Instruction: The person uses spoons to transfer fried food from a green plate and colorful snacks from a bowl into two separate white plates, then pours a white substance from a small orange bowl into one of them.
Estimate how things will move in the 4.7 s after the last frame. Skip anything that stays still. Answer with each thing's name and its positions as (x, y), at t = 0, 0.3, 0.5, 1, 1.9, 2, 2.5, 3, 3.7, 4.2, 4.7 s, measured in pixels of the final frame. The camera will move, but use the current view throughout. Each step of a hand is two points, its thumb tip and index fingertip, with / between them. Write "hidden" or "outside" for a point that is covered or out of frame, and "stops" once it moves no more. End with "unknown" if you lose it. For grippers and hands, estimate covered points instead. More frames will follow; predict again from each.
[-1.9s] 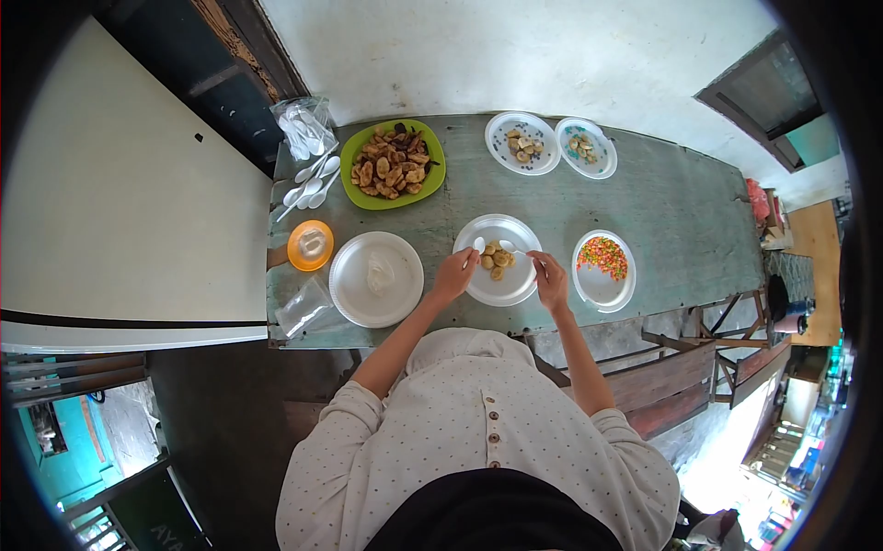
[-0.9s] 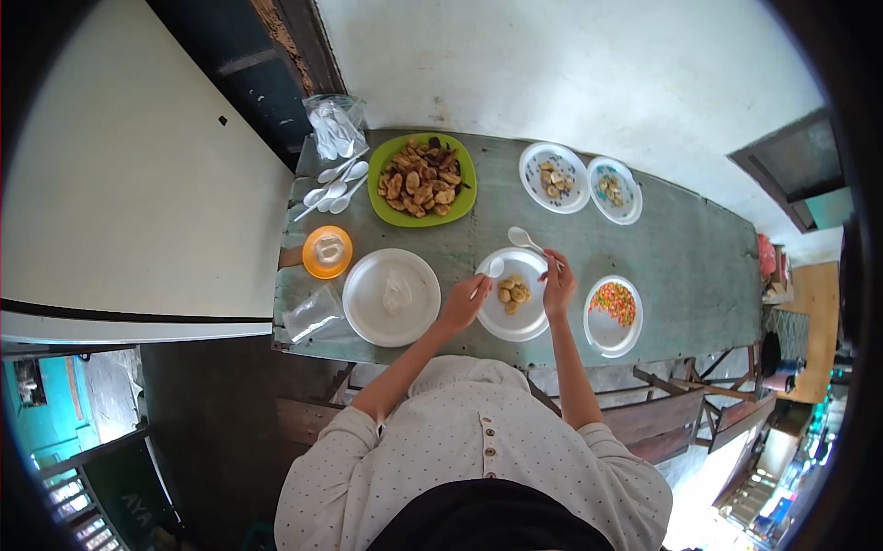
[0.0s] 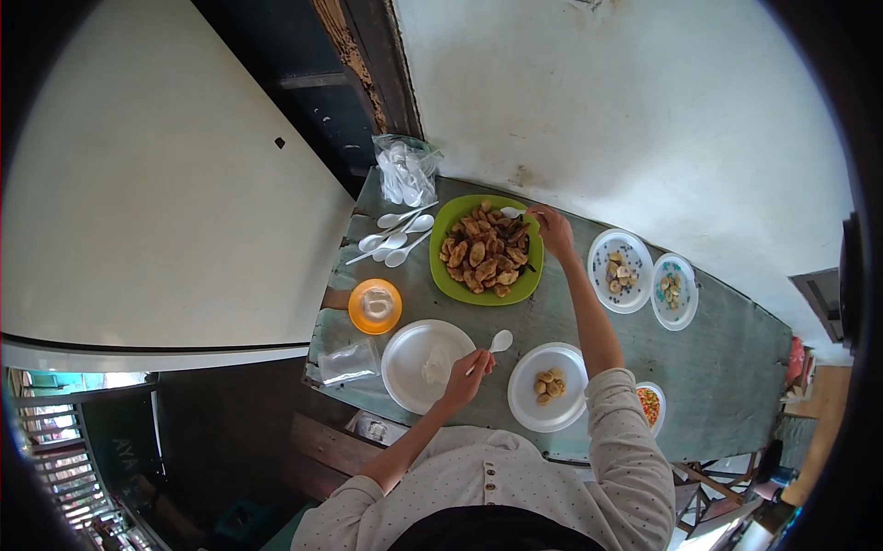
white plastic spoon: (490, 351) (495, 349) (491, 351) (491, 353) (526, 429) (529, 427) (536, 417) (541, 412) (544, 416) (532, 409) (528, 409)
white plastic spoon: (521, 212) (523, 211) (521, 213) (529, 219) (588, 404) (586, 407) (582, 402) (587, 407) (586, 411) (583, 424) (563, 424)
piece of fried food: hidden hidden hidden (504, 216) (568, 392) (565, 395) (562, 397) hidden hidden hidden hidden
left hand: (486, 354)/(491, 367) (490, 351)/(495, 364) (487, 353)/(492, 365) (487, 354)/(491, 366) (529, 431)/(521, 435) (532, 429)/(524, 434) (539, 421)/(531, 425) (543, 417)/(536, 419) (544, 421)/(537, 423) (535, 414)/(528, 416) (532, 414)/(526, 416)
right hand: (537, 214)/(531, 212) (536, 210)/(529, 207) (530, 206)/(526, 203) (553, 218)/(546, 216) (608, 413)/(601, 407) (605, 416)/(599, 410) (599, 407)/(593, 402) (601, 413)/(597, 408) (597, 418)/(595, 413) (595, 434)/(593, 429) (563, 442)/(561, 437)

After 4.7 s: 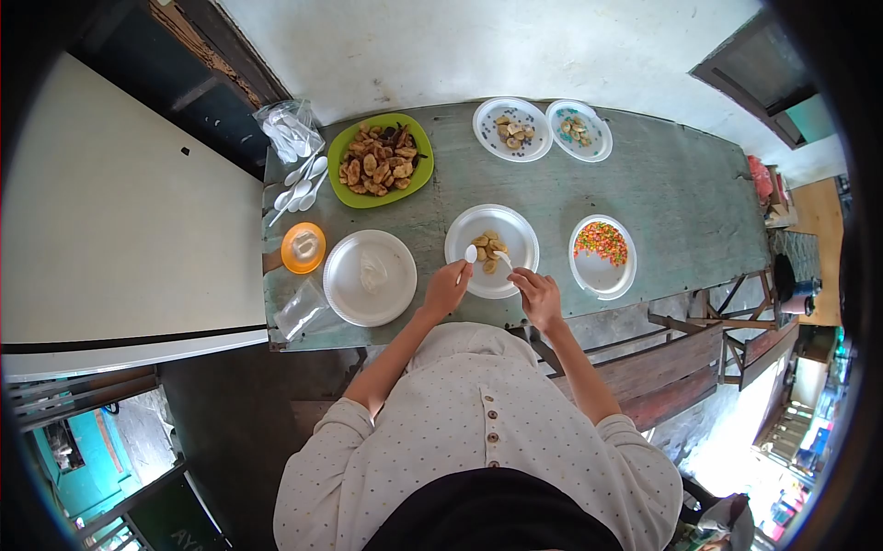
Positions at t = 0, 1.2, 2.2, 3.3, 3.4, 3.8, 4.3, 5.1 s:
white plastic spoon: (465, 264) (474, 276) (477, 249) (484, 266) (484, 270) (485, 274) (482, 277) (471, 274)
white plastic spoon: (509, 266) (526, 263) (526, 259) (533, 263) (533, 267) (538, 265) (541, 275) (526, 278)
piece of fried food: hidden hidden hidden (503, 251) (504, 252) (506, 260) (512, 270) (503, 267)
left hand: (470, 267)/(468, 275) (478, 278)/(472, 286) (481, 251)/(478, 259) (488, 270)/(481, 278) (488, 274)/(481, 281) (489, 278)/(481, 284) (487, 281)/(480, 287) (476, 274)/(470, 283)
right hand: (521, 286)/(514, 280) (539, 270)/(535, 266) (543, 265)/(539, 261) (553, 270)/(547, 267) (552, 274)/(547, 271) (555, 273)/(550, 269) (556, 282)/(551, 279) (539, 283)/(536, 280)

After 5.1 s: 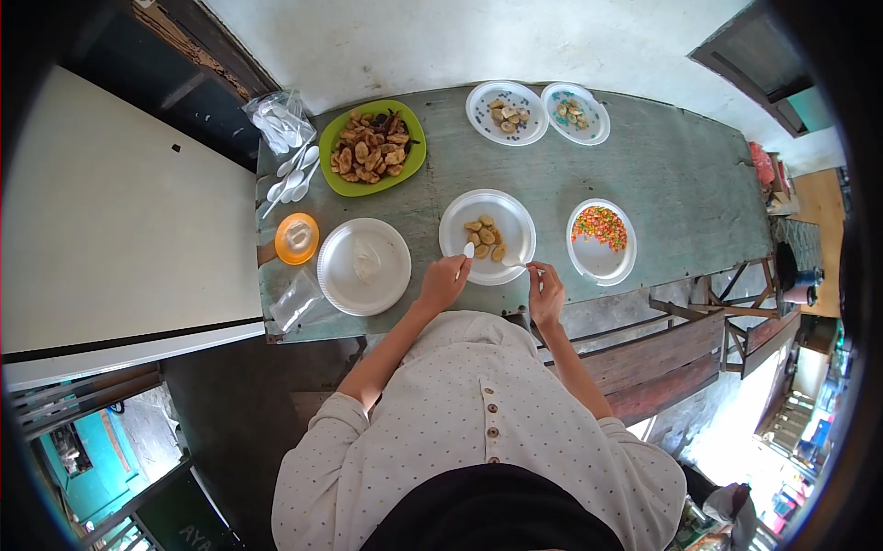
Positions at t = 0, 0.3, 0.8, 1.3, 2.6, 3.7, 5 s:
white plastic spoon: (465, 260) (466, 260) (460, 232) (474, 222) (456, 241) (464, 262) (433, 256)
white plastic spoon: (521, 264) (519, 263) (521, 261) (525, 248) (516, 232) (512, 262) (503, 239)
left hand: (470, 261)/(464, 269) (471, 262)/(464, 269) (467, 233)/(462, 238) (479, 224)/(473, 230) (462, 243)/(455, 251) (469, 259)/(464, 269) (435, 262)/(440, 265)
right hand: (535, 269)/(532, 265) (532, 268)/(529, 264) (532, 268)/(529, 264) (537, 259)/(534, 254) (528, 246)/(525, 239) (528, 265)/(527, 263) (521, 248)/(514, 241)

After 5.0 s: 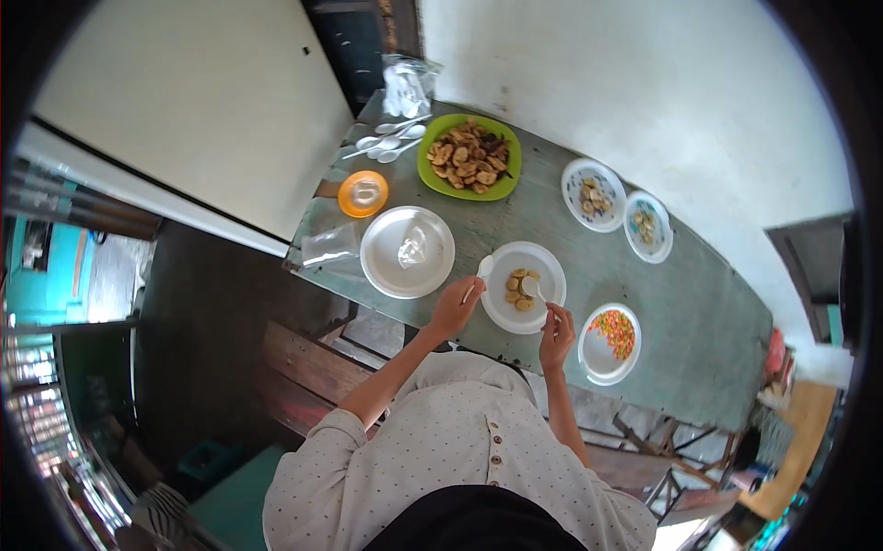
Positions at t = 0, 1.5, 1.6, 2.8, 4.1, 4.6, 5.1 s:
white plastic spoon: (477, 278) (423, 282) (430, 252) stops
white plastic spoon: (541, 298) (531, 278) (522, 273) (510, 283) (573, 296) (569, 300) (565, 303)
small orange bowl: (363, 194) (363, 194) (363, 194) (366, 194) (516, 261) (494, 252) (494, 252)
left hand: (480, 285)/(481, 290) (431, 292)/(425, 280) (420, 293)/(415, 284) (358, 215)/(361, 217) (491, 271)/(490, 272) (469, 265)/(468, 265) (470, 266)/(469, 266)
right hand: (551, 312)/(549, 304) (541, 283)/(537, 279) (537, 281)/(533, 277) (521, 291)/(518, 286) (593, 316)/(587, 308) unknown

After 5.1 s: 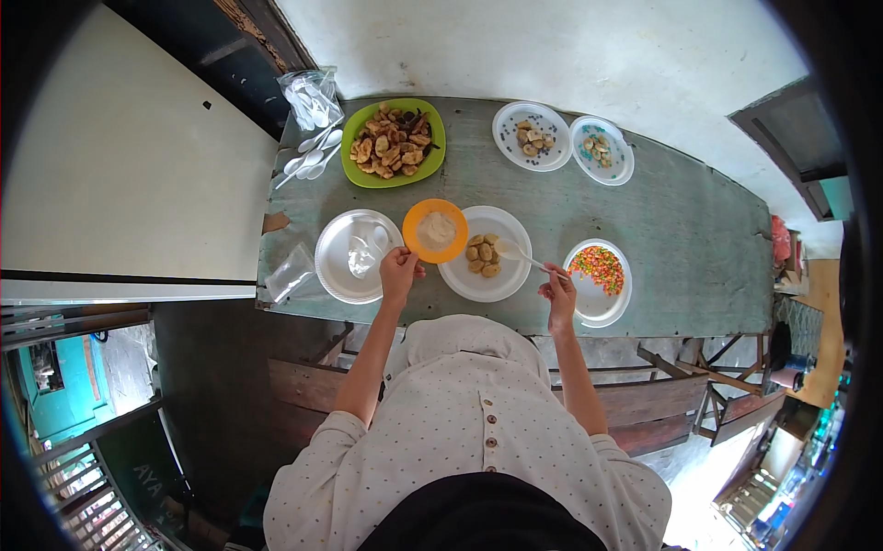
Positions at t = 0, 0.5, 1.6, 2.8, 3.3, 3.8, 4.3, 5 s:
white plastic spoon: (527, 258) (516, 249) (517, 253) (531, 267) (524, 266) (510, 258) (518, 239) (494, 238)
right hand: (553, 272)/(546, 266) (541, 260)/(534, 253) (545, 263)/(537, 257) (555, 279)/(548, 274) (548, 276)/(541, 270) (535, 271)/(527, 264) (533, 253)/(526, 243) (520, 249)/(512, 242)

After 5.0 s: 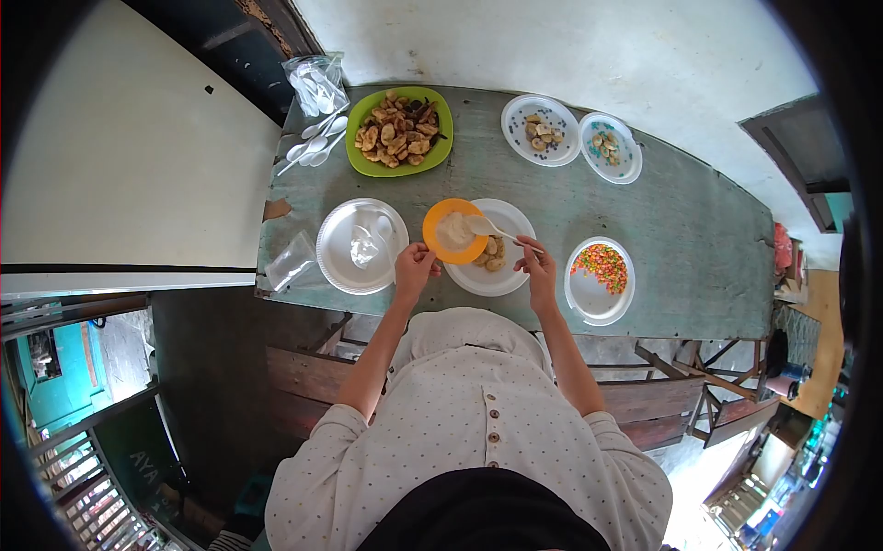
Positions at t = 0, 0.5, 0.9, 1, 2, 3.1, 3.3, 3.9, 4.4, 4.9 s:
white plastic spoon: (501, 233) (524, 238) (521, 239) (523, 241) (512, 255) (503, 234) (526, 233) (531, 242) (536, 251) (526, 266)
small orange bowl: (455, 230) (435, 225) (432, 224) (433, 224) (434, 222) (456, 226) (450, 225) stops
left hand: (433, 250)/(433, 251) (416, 245)/(416, 245) (413, 245)/(413, 246) (413, 245)/(413, 246) (415, 244)/(415, 243) (432, 246)/(432, 246) (428, 246)/(428, 247) unknown
right hand: (527, 245)/(519, 238) (548, 251)/(541, 242) (545, 251)/(538, 243) (545, 254)/(537, 246) (536, 267)/(530, 258) (530, 249)/(522, 240) (550, 250)/(543, 240) (553, 255)/(547, 246) (556, 267)/(550, 259) (549, 280)/(544, 272)

